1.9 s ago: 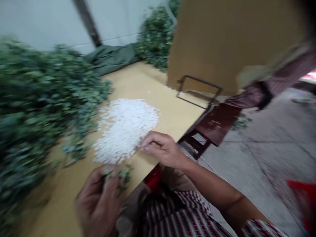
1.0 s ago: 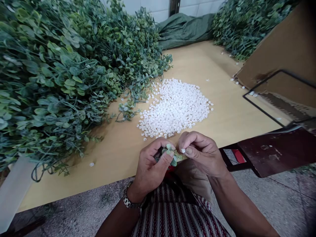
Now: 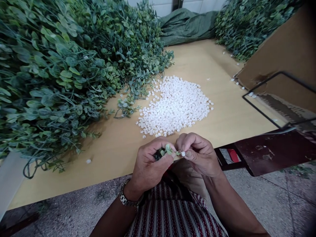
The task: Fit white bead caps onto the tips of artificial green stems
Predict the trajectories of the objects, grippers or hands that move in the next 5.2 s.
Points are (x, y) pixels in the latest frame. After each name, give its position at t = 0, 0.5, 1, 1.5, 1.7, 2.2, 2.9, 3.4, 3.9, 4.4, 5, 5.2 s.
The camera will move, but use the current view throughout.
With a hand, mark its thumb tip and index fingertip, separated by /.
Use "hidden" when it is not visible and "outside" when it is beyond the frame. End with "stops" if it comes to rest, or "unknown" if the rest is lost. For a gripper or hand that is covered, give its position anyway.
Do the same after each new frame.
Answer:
white bead cap: (183, 153) (181, 155) (180, 156) (178, 159) (177, 158) (175, 156) hidden hidden (174, 148) (175, 151) (175, 158) (175, 158)
white bead cap: hidden hidden hidden hidden hidden hidden hidden hidden hidden (178, 147) (175, 153) (175, 154)
left hand: (173, 153)/(177, 156) (171, 153)/(175, 159) (171, 156)/(176, 161) (172, 156)/(175, 162) (171, 156)/(174, 161) (171, 154)/(171, 159) (167, 149)/(168, 150) (163, 147)/(164, 149) (165, 146)/(166, 147) (168, 149)/(171, 152) (170, 152)/(171, 157) (169, 152)/(172, 158)
right hand: (183, 153)/(185, 153) (182, 154)/(184, 155) (181, 156)/(182, 156) (179, 158)/(179, 159) (178, 158)/(178, 159) (176, 155)/(176, 156) (183, 132)/(179, 133) (186, 135)/(183, 139) (191, 136)/(185, 139) (179, 148)/(178, 147) (176, 153)/(173, 153) (176, 153)/(173, 153)

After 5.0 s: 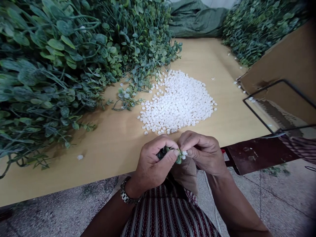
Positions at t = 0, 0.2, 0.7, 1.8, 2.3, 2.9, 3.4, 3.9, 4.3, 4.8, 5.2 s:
green artificial sprig: (174, 155) (174, 155) (176, 157) (178, 159) (187, 187) hidden hidden hidden hidden hidden hidden
green artificial sprig: (126, 99) (126, 99) (126, 99) (126, 99) (126, 99) (126, 99) (126, 99) (138, 134) (147, 149) (146, 151) (154, 151)
left hand: (177, 150)/(179, 157) (177, 151)/(180, 157) (179, 152)/(182, 160) (181, 152)/(182, 161) (190, 183)/(192, 187) (176, 204)/(176, 200) (100, 123)/(97, 101) (136, 127)/(137, 130) (155, 146)/(151, 147) (147, 142)/(146, 143) (153, 143)/(155, 146)
right hand: (185, 152)/(183, 152) (184, 153)/(181, 153) (185, 153)/(184, 155) (182, 154)/(183, 153) (201, 140)/(196, 142) (160, 110)/(153, 111) (131, 87)/(134, 93) (145, 125)/(137, 127) (157, 141)/(151, 141) (183, 130)/(179, 132) (181, 132)/(179, 136)

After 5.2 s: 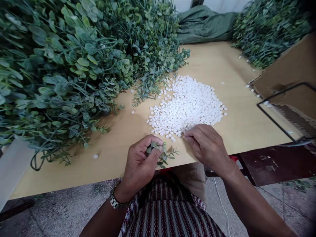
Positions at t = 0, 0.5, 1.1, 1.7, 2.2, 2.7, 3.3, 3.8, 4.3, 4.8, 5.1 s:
green artificial sprig: (162, 154) (170, 158) (172, 161) (174, 163) (174, 162) (172, 159) (172, 159) (171, 153) (172, 161) (166, 155) (168, 156)
white bead cap: hidden (184, 152) (184, 158) (185, 159) (184, 160) (182, 158) (179, 157) (177, 155) (176, 153) (169, 146) (174, 150)
left hand: (161, 146)/(163, 149) (175, 154)/(178, 156) (175, 159)/(181, 164) (177, 159)/(184, 164) (179, 159)/(183, 165) (174, 156)/(181, 165) (175, 154)/(178, 163) (174, 158)/(175, 157) (172, 155)/(174, 159) (161, 149)/(164, 146) (164, 149)/(165, 152)
right hand: (189, 137)/(187, 140) (185, 151)/(185, 154) (186, 156)/(184, 158) (185, 158)/(185, 159) (185, 158)/(185, 159) (182, 156)/(182, 158) (178, 156)/(179, 157) (179, 152)/(176, 153) (188, 145)/(181, 146) (174, 140)/(173, 141) (178, 148)/(176, 147)

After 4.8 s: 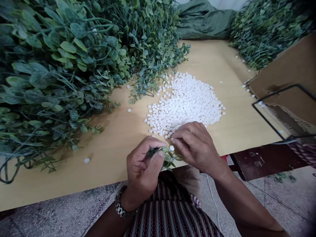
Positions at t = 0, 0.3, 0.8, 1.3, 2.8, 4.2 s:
green artificial sprig: (166, 157) (167, 159) (171, 163) (172, 164) (177, 169) (177, 167)
white bead cap: (171, 148) (176, 152) (180, 161) (180, 167) (181, 177) (182, 173)
white bead cap: hidden (178, 145) (181, 154) (180, 158) (184, 167) (181, 164)
left hand: (163, 151)/(166, 148) (166, 151)/(167, 155) (172, 157)/(176, 161) (174, 159)/(178, 165) (177, 165)/(177, 176) (177, 162)/(178, 174)
right hand: (175, 141)/(174, 142) (180, 149)/(179, 149) (182, 155)/(180, 156) (180, 162)/(180, 159) (185, 168)/(185, 166) (182, 164)/(182, 164)

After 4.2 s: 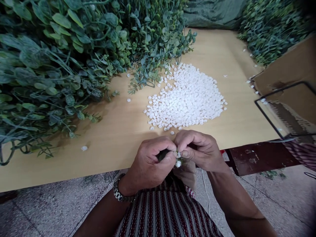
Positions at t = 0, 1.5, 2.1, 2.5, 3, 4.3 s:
green artificial sprig: (174, 157) (157, 148) (165, 155) (168, 155) (168, 156) (165, 153)
white bead cap: (178, 163) (152, 148) (162, 155) (165, 156) (165, 156) (160, 152)
white bead cap: (179, 155) (160, 145) (170, 154) (174, 154) (173, 155) (169, 152)
left hand: (174, 153)/(175, 164) (164, 147)/(167, 146) (173, 153)/(182, 151) (176, 153)/(183, 155) (175, 154)/(183, 157) (174, 149)/(179, 155)
right hand: (179, 154)/(179, 154) (176, 135)/(170, 138) (187, 147)/(186, 149) (188, 150)/(187, 152) (185, 151)/(184, 152) (182, 150)/(181, 152)

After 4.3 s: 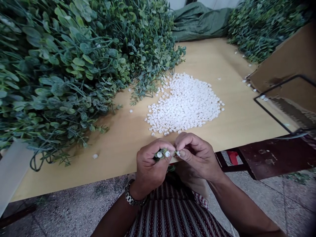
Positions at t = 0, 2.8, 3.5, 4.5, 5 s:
green artificial sprig: hidden (77, 181) (166, 150) (157, 144) (167, 149)
left hand: (173, 151)/(176, 156) (87, 203)/(64, 185) (171, 155)/(164, 148) (166, 141)/(162, 142) (175, 147)/(177, 150)
right hand: (179, 151)/(179, 153) (179, 145)/(175, 140) (174, 156)/(173, 157) (181, 136)/(177, 139) (186, 141)/(186, 144)

